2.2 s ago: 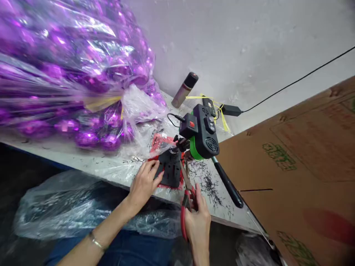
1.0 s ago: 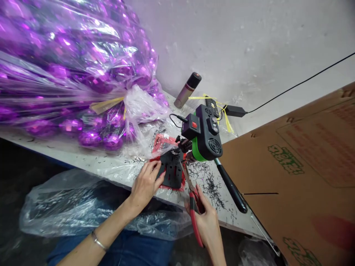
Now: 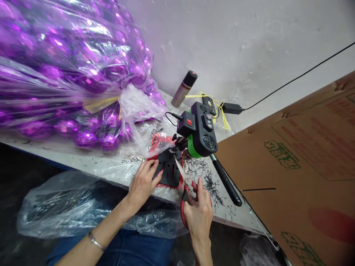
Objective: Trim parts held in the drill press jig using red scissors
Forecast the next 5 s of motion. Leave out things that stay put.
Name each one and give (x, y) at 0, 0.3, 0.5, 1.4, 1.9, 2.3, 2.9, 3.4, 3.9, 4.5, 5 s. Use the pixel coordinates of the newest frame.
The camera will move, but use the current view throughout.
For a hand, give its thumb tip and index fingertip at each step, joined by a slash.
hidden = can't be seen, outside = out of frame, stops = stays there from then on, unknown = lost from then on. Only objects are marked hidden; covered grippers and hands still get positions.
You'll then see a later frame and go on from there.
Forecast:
red-handled scissors: (187, 186) (186, 185) (188, 187) (189, 185) (188, 186) (187, 186) (188, 187) (186, 182) (187, 179) (189, 183) (188, 180)
right hand: (190, 198)/(199, 177) (190, 198)/(199, 177) (191, 200)/(199, 177) (190, 197)/(200, 177) (191, 197)/(199, 177) (190, 198)/(199, 177) (192, 203)/(198, 178) (190, 198)/(194, 174) (192, 196)/(194, 172) (189, 189)/(194, 170) (189, 188)/(194, 169)

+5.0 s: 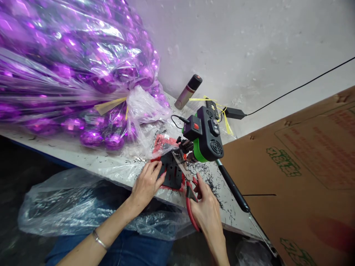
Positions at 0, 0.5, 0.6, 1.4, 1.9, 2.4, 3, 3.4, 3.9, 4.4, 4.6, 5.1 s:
red-handled scissors: (190, 183) (184, 186) (183, 187) (189, 185) (188, 183) (188, 185) (193, 188) (194, 191) (197, 193) (194, 186) (196, 188) (192, 186)
right hand: (191, 191)/(196, 172) (178, 190)/(187, 177) (176, 190)/(183, 178) (188, 193)/(198, 175) (187, 189)/(196, 173) (187, 192)/(195, 176) (189, 192)/(194, 177) (185, 195)/(187, 179) (198, 204)/(202, 186) (195, 193)/(199, 176) (196, 193)/(201, 177) (195, 197)/(199, 179)

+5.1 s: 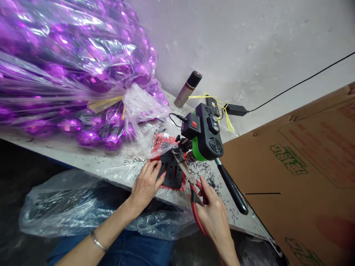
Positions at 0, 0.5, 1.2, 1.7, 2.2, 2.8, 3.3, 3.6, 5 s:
red-handled scissors: (194, 187) (195, 188) (193, 186) (202, 194) (197, 188) (196, 184) (200, 193) (197, 190) (194, 191)
right hand: (196, 198)/(201, 179) (195, 198)/(200, 179) (198, 199)/(202, 177) (199, 198)/(200, 180) (201, 199)/(202, 179) (205, 204)/(206, 178) (205, 206)/(210, 180) (204, 206)/(209, 181) (198, 206)/(202, 180)

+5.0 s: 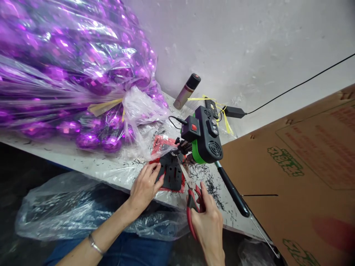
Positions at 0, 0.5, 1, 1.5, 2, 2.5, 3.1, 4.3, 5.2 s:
red-handled scissors: (192, 191) (193, 195) (204, 206) (197, 199) (195, 196) (191, 191) (193, 194) (191, 191) (195, 193)
right hand: (196, 206)/(200, 181) (190, 201)/(198, 185) (198, 211)/(203, 193) (191, 205)/(197, 187) (189, 203)/(198, 186) (191, 202)/(199, 184) (191, 203)/(200, 186) (196, 210)/(203, 185) (201, 210)/(208, 185)

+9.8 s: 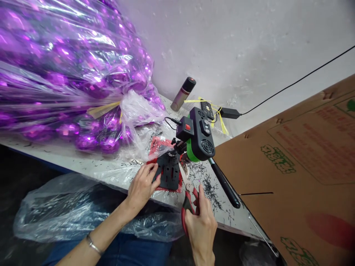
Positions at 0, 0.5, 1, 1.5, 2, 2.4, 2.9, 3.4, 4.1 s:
right hand: (192, 206)/(199, 184) (193, 208)/(199, 185) (189, 203)/(194, 183) (191, 210)/(195, 189) (190, 205)/(195, 183) (191, 208)/(197, 184) (190, 207)/(197, 184) (191, 209)/(197, 186) (184, 201)/(192, 184)

